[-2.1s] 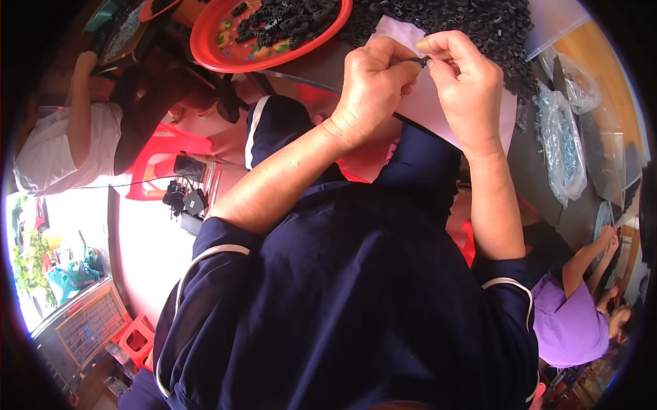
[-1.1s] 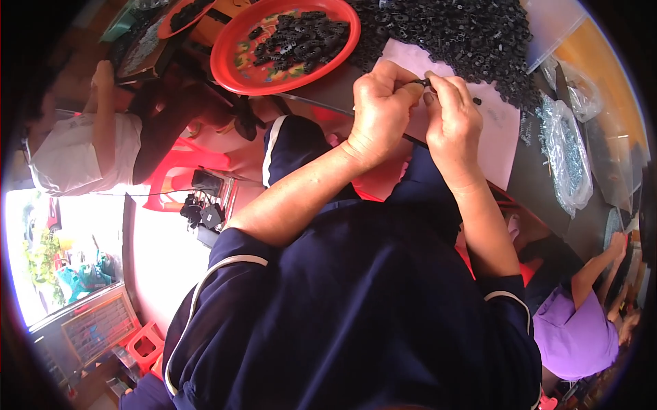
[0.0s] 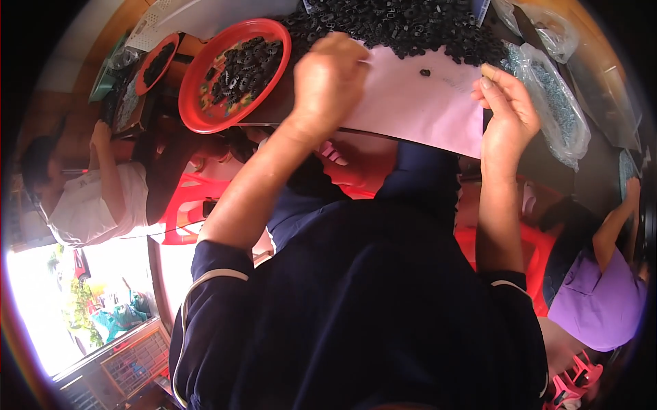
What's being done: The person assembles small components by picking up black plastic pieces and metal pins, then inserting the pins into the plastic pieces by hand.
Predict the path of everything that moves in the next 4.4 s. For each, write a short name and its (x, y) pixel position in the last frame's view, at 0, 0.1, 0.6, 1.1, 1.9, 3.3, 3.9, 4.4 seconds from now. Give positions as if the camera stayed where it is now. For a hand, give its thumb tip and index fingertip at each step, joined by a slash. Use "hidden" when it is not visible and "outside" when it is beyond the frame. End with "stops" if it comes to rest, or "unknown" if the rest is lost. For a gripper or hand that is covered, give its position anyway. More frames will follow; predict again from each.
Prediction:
black plastic link assembly: hidden hidden hidden (384, 82) (414, 53) (366, 63) (364, 64) hidden
left hand: (360, 64)/(361, 56) (406, 69)/(406, 63) (398, 82)/(396, 78) (387, 71)/(382, 64) (408, 47)/(403, 40) (361, 58)/(371, 52) (435, 85)/(424, 77) (389, 57)/(396, 69)
right hand: (484, 81)/(485, 69) (482, 82)/(483, 70) (461, 84)/(463, 76) (441, 76)/(442, 66) (415, 61)/(410, 51) (482, 84)/(485, 74) (470, 82)/(473, 71) (402, 66)/(405, 54)

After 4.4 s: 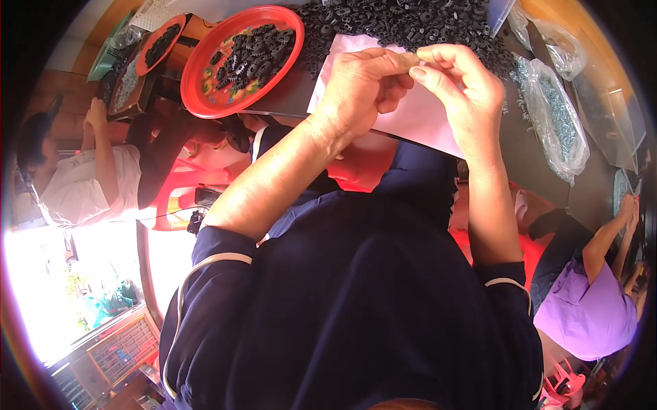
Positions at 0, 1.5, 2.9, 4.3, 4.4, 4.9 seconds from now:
small black plastic piece: (393, 84) (393, 84) hidden (384, 71) (384, 70) hidden
left hand: (406, 58)/(412, 71) (379, 75)/(380, 60) (375, 77)/(374, 73) stops
right hand: (418, 69)/(423, 57) (418, 59)/(414, 45) (400, 82)/(403, 80) (394, 64)/(383, 54) (391, 64)/(382, 53) (386, 68)/(381, 57)

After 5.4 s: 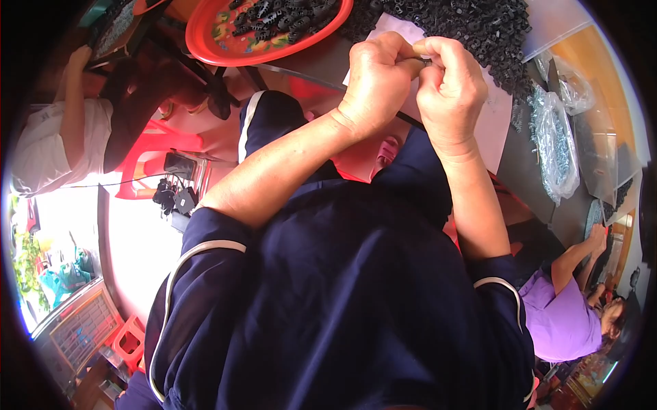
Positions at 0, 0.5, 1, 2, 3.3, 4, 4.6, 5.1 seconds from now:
black plastic link assembly: (424, 60) (420, 56) (419, 63) (419, 60) (299, 5) hidden hidden hidden
left hand: (415, 64)/(412, 60) (415, 62)/(412, 61) (413, 66)/(412, 66) (413, 62)/(413, 63) (309, 10)/outside (394, 35)/(401, 27) (406, 41)/(418, 37) (404, 26)/(410, 24)
right hand: (435, 66)/(423, 50) (423, 70)/(431, 52) (423, 79)/(427, 61) (424, 71)/(429, 60) (465, 88)/(472, 78) (468, 94)/(473, 88) stops

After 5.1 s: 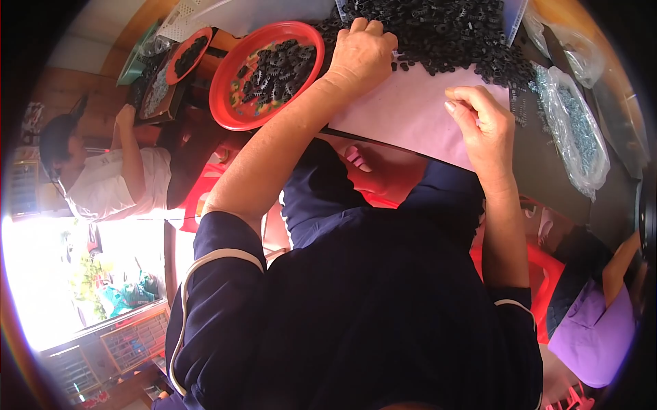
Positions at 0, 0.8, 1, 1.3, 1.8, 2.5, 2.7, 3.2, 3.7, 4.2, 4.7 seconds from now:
black plastic link assembly: hidden hidden hidden hidden hidden (404, 93) (382, 93) (380, 95) (348, 65) (359, 53) (373, 69)
left hand: (384, 52)/(390, 48) (409, 79)/(408, 84) (397, 62)/(394, 59) (380, 49)/(381, 40) (398, 52)/(394, 49) (401, 95)/(406, 93) (381, 95)/(385, 94) (376, 97)/(380, 96) (342, 65)/(351, 62) (346, 57)/(357, 57) (366, 69)/(371, 67)
right hand: (450, 104)/(454, 97) (422, 89)/(417, 80) (431, 82)/(431, 74) (439, 80)/(439, 76) (443, 82)/(441, 78) (412, 94)/(415, 90) (401, 77)/(400, 75) (392, 60)/(387, 60) (377, 68)/(362, 59) (363, 111)/(355, 103) (397, 81)/(391, 74)

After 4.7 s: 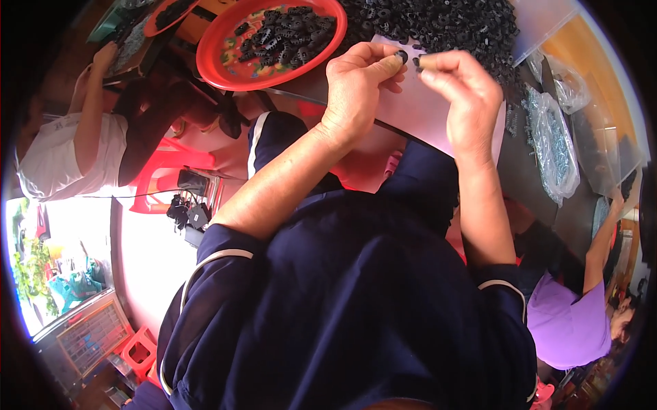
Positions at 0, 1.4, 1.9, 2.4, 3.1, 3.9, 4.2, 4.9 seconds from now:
black plastic link assembly: (401, 56) (414, 72) (417, 75) (415, 75) (411, 73) hidden hidden hidden
left hand: (396, 54)/(398, 54) (406, 77)/(406, 76) (410, 81)/(410, 78) (403, 81)/(403, 81) (408, 81)/(407, 82) (455, 86)/(462, 79) (457, 93)/(456, 88) (440, 82)/(434, 78)
right hand: (427, 74)/(423, 66) (424, 69)/(417, 55) (431, 72)/(417, 61) (426, 75)/(416, 59) (424, 95)/(417, 75) (500, 111)/(500, 103) (492, 117)/(493, 110) (453, 80)/(449, 80)

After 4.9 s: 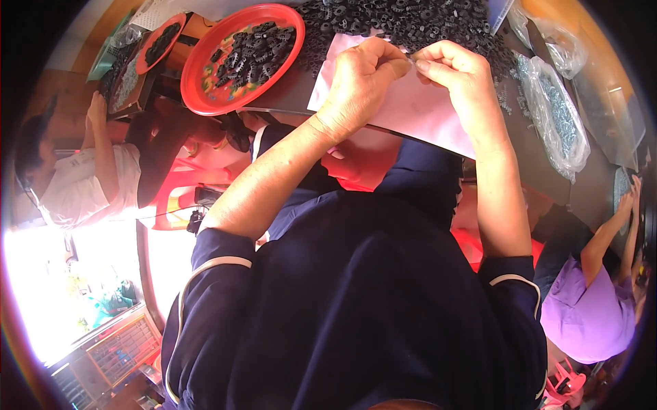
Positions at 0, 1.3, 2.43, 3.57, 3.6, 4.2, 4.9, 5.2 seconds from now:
black plastic link assembly: hidden (356, 30) (372, 74) (381, 82) (380, 81) (362, 74) stops
small black plastic piece: hidden hidden hidden hidden hidden hidden (371, 51) (367, 63)
small metal pin: (413, 60) (397, 109) (425, 78) hidden hidden hidden hidden hidden
left hand: (405, 66)/(400, 63) (358, 34)/(350, 23) (374, 79)/(372, 70) (378, 86)/(378, 81) (378, 85)/(378, 81) (360, 76)/(359, 78) (356, 73)/(357, 72) (357, 73)/(359, 70)
right hand: (419, 61)/(416, 62) (403, 105)/(411, 104) (427, 81)/(432, 77) (392, 77)/(391, 73) (390, 78)/(390, 73) (364, 44)/(365, 41) (378, 48)/(369, 40) (374, 58)/(365, 46)

